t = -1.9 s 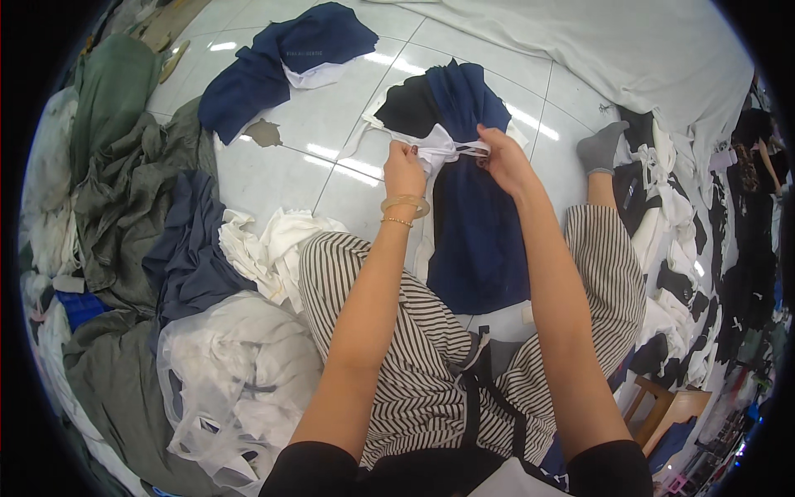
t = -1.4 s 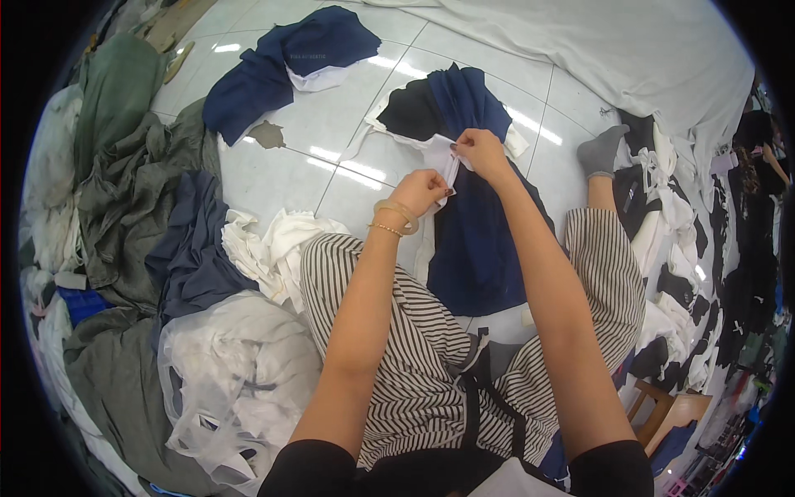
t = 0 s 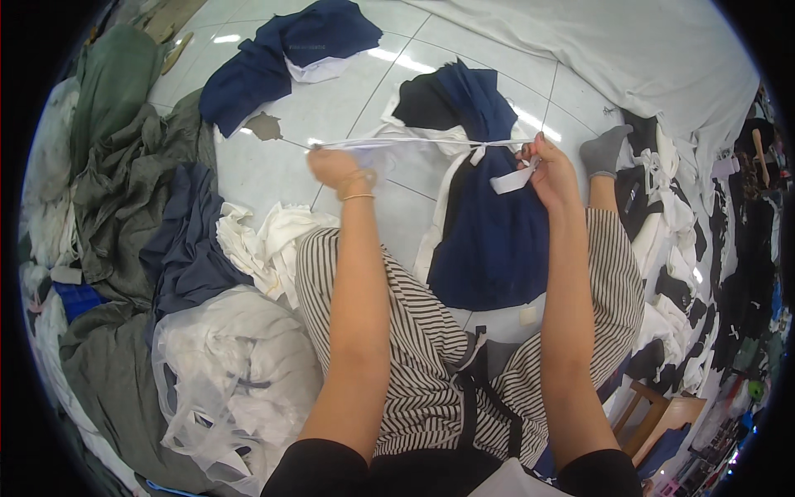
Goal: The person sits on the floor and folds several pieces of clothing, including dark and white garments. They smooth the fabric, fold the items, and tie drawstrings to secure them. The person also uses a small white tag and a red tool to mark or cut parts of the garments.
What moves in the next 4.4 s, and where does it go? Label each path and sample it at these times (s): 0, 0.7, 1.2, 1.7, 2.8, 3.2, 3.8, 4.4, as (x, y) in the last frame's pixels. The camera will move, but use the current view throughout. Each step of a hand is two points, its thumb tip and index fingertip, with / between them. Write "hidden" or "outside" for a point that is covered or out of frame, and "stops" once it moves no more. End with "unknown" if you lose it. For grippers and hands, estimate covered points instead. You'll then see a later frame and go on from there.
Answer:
white cloth tag with blue marking: (370, 159) (386, 192) stops
thin white fabric tie: (478, 145) (462, 151) (505, 132) (566, 175) hidden hidden hidden hidden
left hand: (316, 149)/(326, 146) (415, 143)/(414, 141) (427, 174)/(412, 162) (408, 183)/(393, 175) (474, 271)/(488, 236) (465, 259)/(482, 226) (461, 245)/(481, 215) (473, 260)/(489, 223)
right hand: (541, 133)/(535, 147) (522, 100)/(501, 106) (541, 134)/(544, 142) (591, 186)/(598, 178) (564, 276)/(574, 266) (565, 260)/(567, 251) (565, 253)/(567, 246) (563, 266)/(570, 255)

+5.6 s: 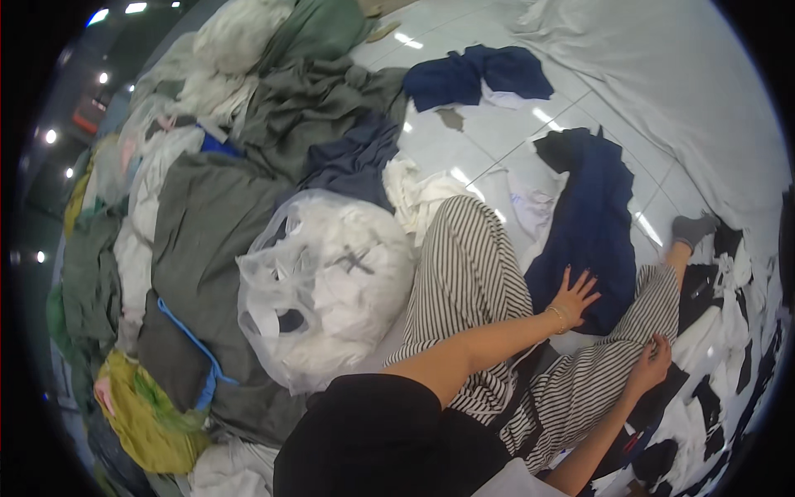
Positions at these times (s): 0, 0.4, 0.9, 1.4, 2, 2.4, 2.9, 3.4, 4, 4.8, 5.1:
long white fabric strip: hidden hidden hidden (301, 278) (283, 265) (228, 251) (251, 217) (313, 143) (227, 274) (540, 307) (591, 338)
left hand: (582, 324)/(598, 294) (597, 326)/(610, 297) (476, 238)/(466, 212) (384, 285)/(387, 286) (261, 266)/(265, 267) (188, 250)/(192, 249) unknown
right hand: (650, 347)/(657, 339) (680, 340)/(684, 340) (691, 300)/(706, 283) (685, 302)/(702, 281) (683, 305)/(700, 280) (684, 306)/(700, 281) (455, 178)/(439, 128) (392, 176)/(389, 184) (447, 339)/(426, 309) (608, 340)/(602, 331) (682, 394)/(679, 380)

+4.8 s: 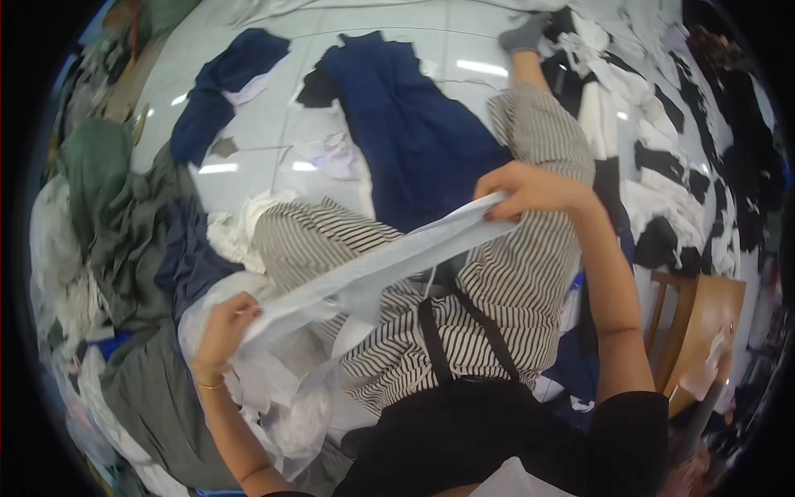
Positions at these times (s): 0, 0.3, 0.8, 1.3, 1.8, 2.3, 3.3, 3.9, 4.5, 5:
long white fabric strip: (379, 267) (453, 254) (351, 265) (431, 189) (419, 218) (405, 224) (415, 212) stops
red thread snips: hidden (627, 246) (623, 252) (621, 256) (619, 258) (657, 231) (420, 263) (412, 262) (415, 266) (420, 264)
left hand: (256, 313)/(252, 314) (239, 333)/(237, 326) (144, 361)/(128, 350) (356, 257)/(351, 233) (316, 300)/(332, 291) (334, 275)/(352, 259) (382, 257)/(391, 220) (395, 265)/(408, 229) (395, 268)/(407, 226) (400, 271)/(411, 223)
right hand: (485, 226)/(474, 220) (624, 199)/(609, 187) (485, 186)/(472, 189) (536, 134)/(535, 130) (625, 252)/(630, 256) (658, 230)/(660, 221) (423, 262)/(413, 269) (413, 259)/(409, 269) (418, 261)/(420, 276) (420, 260)/(428, 278)

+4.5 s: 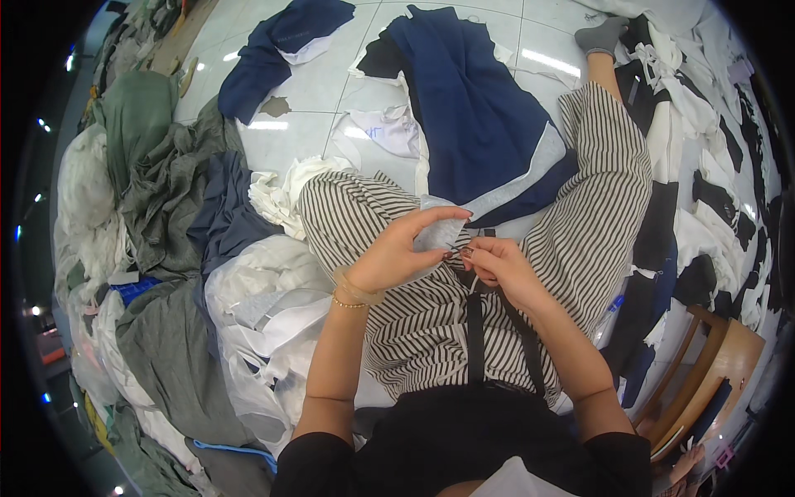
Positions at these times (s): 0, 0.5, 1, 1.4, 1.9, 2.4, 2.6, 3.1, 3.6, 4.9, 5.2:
long white fabric strip: (478, 205) (481, 205) (493, 200) (475, 216) (494, 104) (512, 97) (542, 107) (523, 121) (524, 125) (547, 156) (539, 158)
red thread snips: (463, 257) (469, 256) (505, 263) (460, 233) (558, 21) (587, 55) (615, 67) (635, 101) (625, 103) (544, 226) (534, 225)
left hand: (445, 256)/(463, 215) (449, 260)/(468, 213) (440, 246)/(457, 203) (433, 249)/(456, 200) (424, 176)/(434, 153) (433, 161)/(443, 148) (461, 151)/(474, 138) (465, 158)/(472, 145) (474, 160)/(481, 149) (518, 188)/(516, 177) (504, 201)/(504, 157)
right hand: (467, 253)/(467, 268) (470, 252)/(475, 272) (499, 242)/(495, 268) (474, 187)/(461, 199) (571, 0)/(556, 8) (608, 53)/(599, 53) (637, 66)/(630, 68) (652, 98)/(639, 99) (642, 97)/(634, 97) (555, 197)/(533, 223) (536, 200)/(526, 234)

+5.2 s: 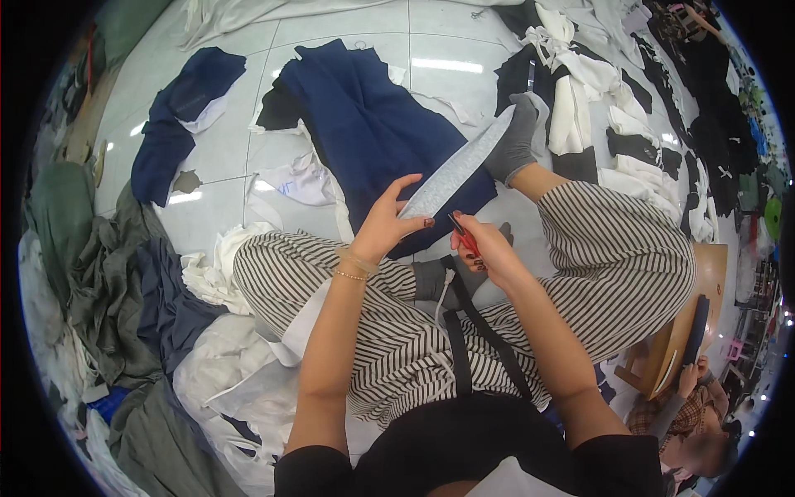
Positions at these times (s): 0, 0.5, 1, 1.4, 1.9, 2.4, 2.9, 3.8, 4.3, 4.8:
long white fabric strip: (453, 171) (456, 171) (452, 179) (390, 160) (373, 129) (377, 134) (380, 137) stops
red thread snips: (465, 236) (453, 234) (448, 241) (452, 272) (511, 308) (581, 350) (530, 347) (535, 342) (528, 340) (531, 336)
left hand: (430, 223)/(418, 180) (430, 224)/(424, 183) (426, 234)/(422, 192) (387, 216)/(386, 204) (368, 194)/(368, 184) (382, 195)/(382, 186) (390, 199)/(390, 191) (405, 198)/(403, 194) (385, 192)/(384, 189) (373, 189)/(373, 187)
right hand: (461, 213)/(460, 247) (445, 213)/(451, 245) (439, 219)/(450, 249) (440, 267)/(433, 299) (424, 250)/(413, 273) (573, 364)/(570, 353) (523, 353)/(529, 349) (527, 348)/(535, 344) (520, 344)/(531, 342) (522, 342)/(533, 337)

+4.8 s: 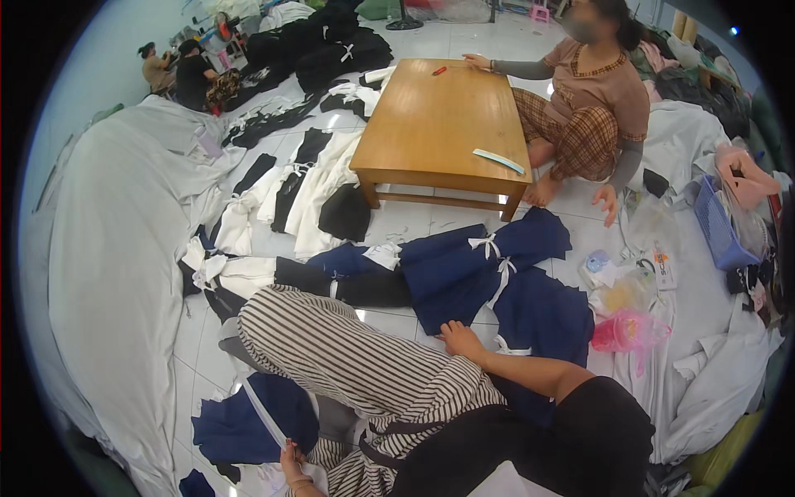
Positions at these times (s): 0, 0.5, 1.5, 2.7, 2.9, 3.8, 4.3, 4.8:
long white fabric strip: (266, 416) (277, 410) hidden outside outside outside hidden hidden
red thread snips: (443, 334) (451, 325) (244, 359) outside hidden (261, 475) (295, 437) (284, 471)
right hand: (449, 343)/(445, 332) (451, 333)/(456, 322) (231, 359)/(237, 361) outside unknown

